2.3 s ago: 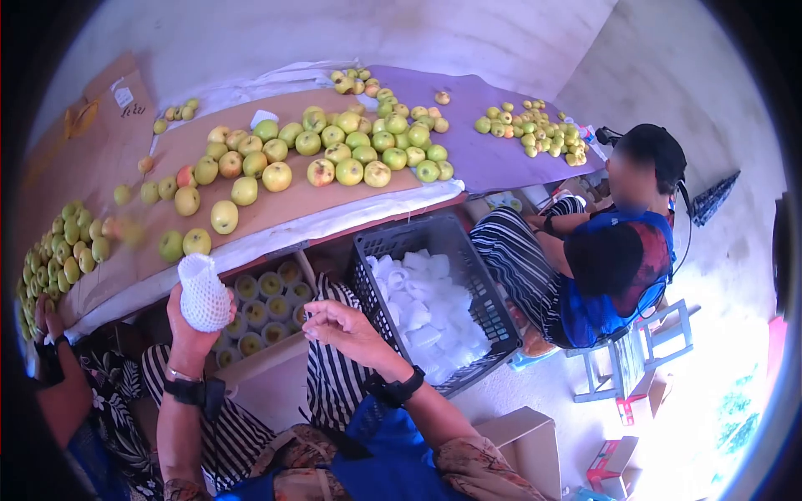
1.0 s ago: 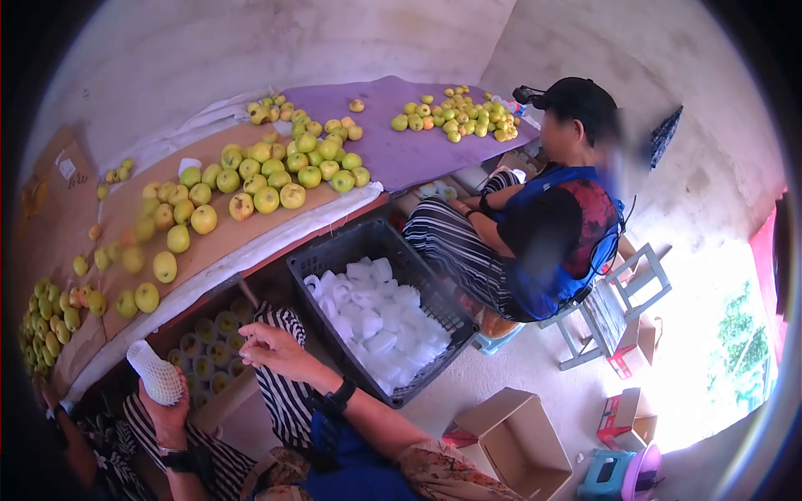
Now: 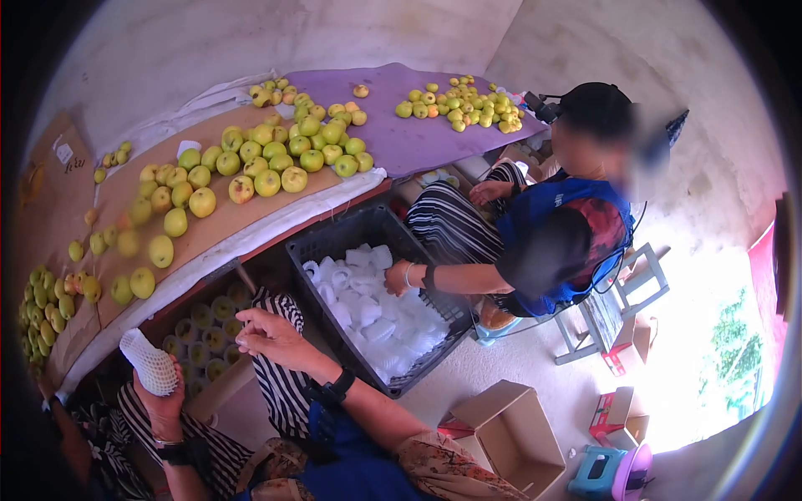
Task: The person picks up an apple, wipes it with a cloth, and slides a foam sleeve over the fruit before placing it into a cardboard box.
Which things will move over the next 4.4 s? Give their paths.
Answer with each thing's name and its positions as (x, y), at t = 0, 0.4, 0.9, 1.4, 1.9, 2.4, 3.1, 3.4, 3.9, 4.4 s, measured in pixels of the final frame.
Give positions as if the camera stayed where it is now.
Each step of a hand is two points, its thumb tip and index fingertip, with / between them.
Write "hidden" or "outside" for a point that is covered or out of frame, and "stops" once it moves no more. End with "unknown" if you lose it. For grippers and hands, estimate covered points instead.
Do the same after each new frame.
yellow-green apple in white foam sleeve: (154, 368) (153, 368) (155, 369) (173, 380) (173, 399) (187, 396) (186, 392) (188, 390) (195, 398) (196, 406)
left hand: (138, 359)/(160, 352) (138, 359)/(160, 353) (141, 358)/(162, 352) (132, 369)/(159, 352) (137, 385)/(162, 378) (152, 379)/(177, 372) (161, 378)/(182, 371) (157, 377)/(183, 369) (167, 376)/(198, 370) (161, 392)/(199, 380)
right hand: (243, 337)/(239, 318) (244, 338)/(240, 314) (243, 338)/(239, 314) (221, 364)/(212, 342) (197, 412)/(184, 395) (202, 410)/(195, 396) (203, 425)/(186, 418) (205, 416)/(188, 407) (200, 423)/(186, 410) (202, 426)/(189, 408)

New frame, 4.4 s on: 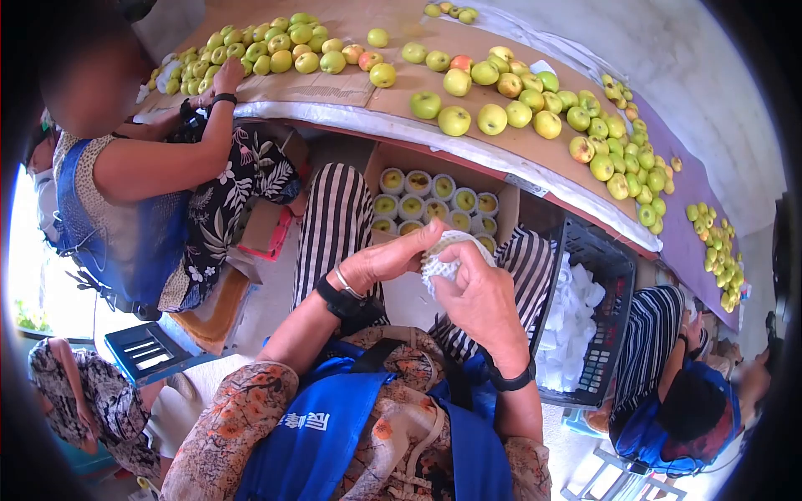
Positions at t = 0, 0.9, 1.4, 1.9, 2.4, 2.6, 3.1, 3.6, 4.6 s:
yellow-green apple in white foam sleeve: (451, 261) (446, 293) (442, 282) (439, 265) (477, 258) (479, 260) (475, 265) (471, 267) (461, 279)
left hand: (435, 218)/(463, 243) (435, 330)/(481, 260) unknown
right hand: (439, 280)/(449, 257) (461, 262)/(471, 260) (474, 270)/(472, 266) (493, 265)/(488, 248) (485, 280)/(483, 248) (477, 286)/(491, 244) (473, 288)/(488, 251) (477, 292)/(486, 254) (464, 303)/(475, 259)

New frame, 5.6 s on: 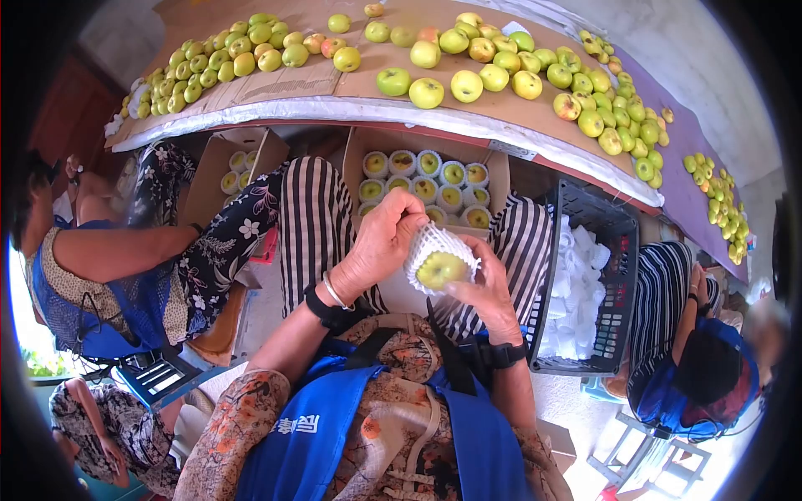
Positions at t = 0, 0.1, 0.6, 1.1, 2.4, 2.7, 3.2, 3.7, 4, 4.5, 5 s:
yellow-green apple in white foam sleeve: (440, 262) (442, 262) (449, 262) (430, 239) (427, 237) (425, 235) (416, 246) (401, 259) (405, 265) (404, 268) (404, 278)
left hand: (420, 218)/(415, 216) (422, 218)/(416, 216) (431, 220)/(427, 217) (418, 219)/(428, 218) (419, 220)/(423, 204) (419, 221)/(422, 207) (421, 232)/(429, 226) (411, 248)/(408, 231) (415, 261)/(408, 235) (416, 264)/(408, 239) (412, 264)/(417, 251)
right hand: (450, 285)/(453, 240) (453, 285)/(454, 241) (467, 280)/(457, 238) (455, 263)/(466, 232) (456, 245)/(458, 240) (455, 238)/(457, 234) (400, 270)/(435, 206) (388, 297)/(413, 223) (396, 306)/(404, 235) (388, 312)/(398, 244) (400, 302)/(410, 249)

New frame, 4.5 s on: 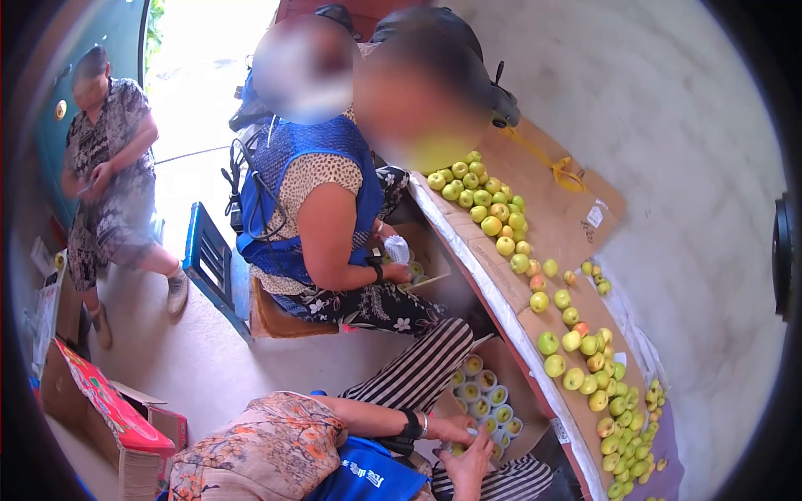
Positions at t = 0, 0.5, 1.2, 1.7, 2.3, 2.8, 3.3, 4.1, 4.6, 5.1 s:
yellow-green apple in white foam sleeve: (466, 441) (461, 446) (529, 438) (500, 417) (487, 432) (486, 433) (485, 434) hidden hidden hidden
left hand: (475, 445)/(473, 429) (477, 443)/(474, 439) (518, 386)/(516, 387) (518, 374)/(519, 380) (520, 378)/(522, 384) (521, 379)/(522, 385) (520, 379)/(522, 384) (520, 399)/(521, 401) (511, 418)/(509, 423) (510, 434)/(507, 431)
right hand: (438, 454)/(483, 428) (447, 455)/(483, 435) (520, 440)/(538, 433) (497, 414)/(508, 416) (475, 432)/(494, 422) (474, 433)/(492, 426) (479, 435)/(492, 424) (480, 433)/(485, 425) (528, 453)/(545, 438) (520, 468)/(535, 455)

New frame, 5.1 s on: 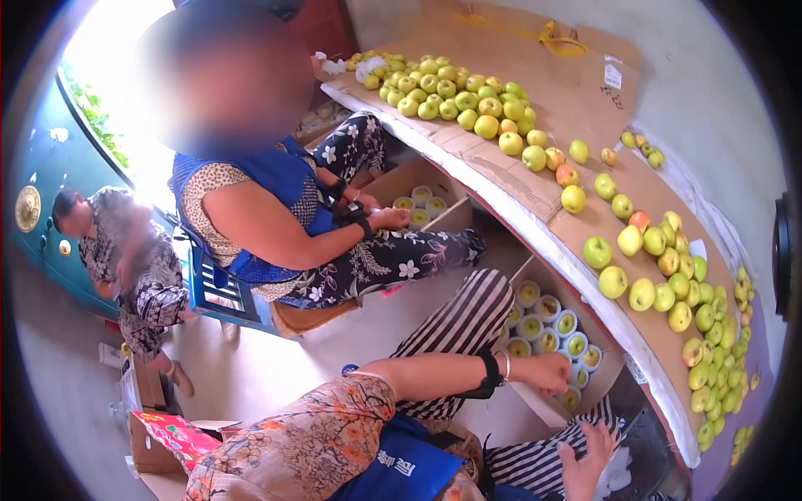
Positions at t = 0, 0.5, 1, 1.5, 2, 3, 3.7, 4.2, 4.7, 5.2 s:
left hand: (563, 389)/(564, 383) (533, 416)/(539, 399) (538, 412)/(545, 397) (521, 416)/(543, 397) (525, 423)/(536, 401) (525, 424)/(537, 401) (525, 425)/(540, 402) (525, 425)/(540, 402) (528, 426)/(539, 406) (529, 437)/(543, 411)
right hand: (568, 442)/(589, 423) (559, 446)/(582, 427) (556, 446)/(579, 426) stops

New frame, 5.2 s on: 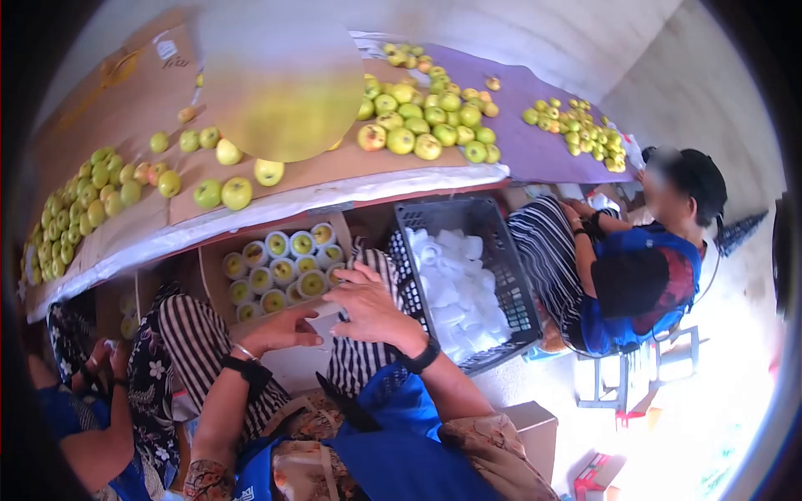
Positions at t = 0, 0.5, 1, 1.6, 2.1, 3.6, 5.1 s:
empty white foam net sleeve: hidden hidden hidden (450, 336) (473, 286) (279, 321) (267, 316)
left hand: (321, 343)/(315, 315) (318, 342)/(315, 316) (273, 402)/(267, 402) (268, 439)/(270, 436) (273, 447)/(272, 440) (258, 330)/(270, 326) (238, 311)/(232, 295)
right hand: (337, 329)/(330, 298) (357, 322)/(349, 295) (473, 294)/(477, 292) (445, 338)/(450, 334) (477, 294)/(469, 289) (290, 324)/(280, 313) (301, 304)/(297, 307)

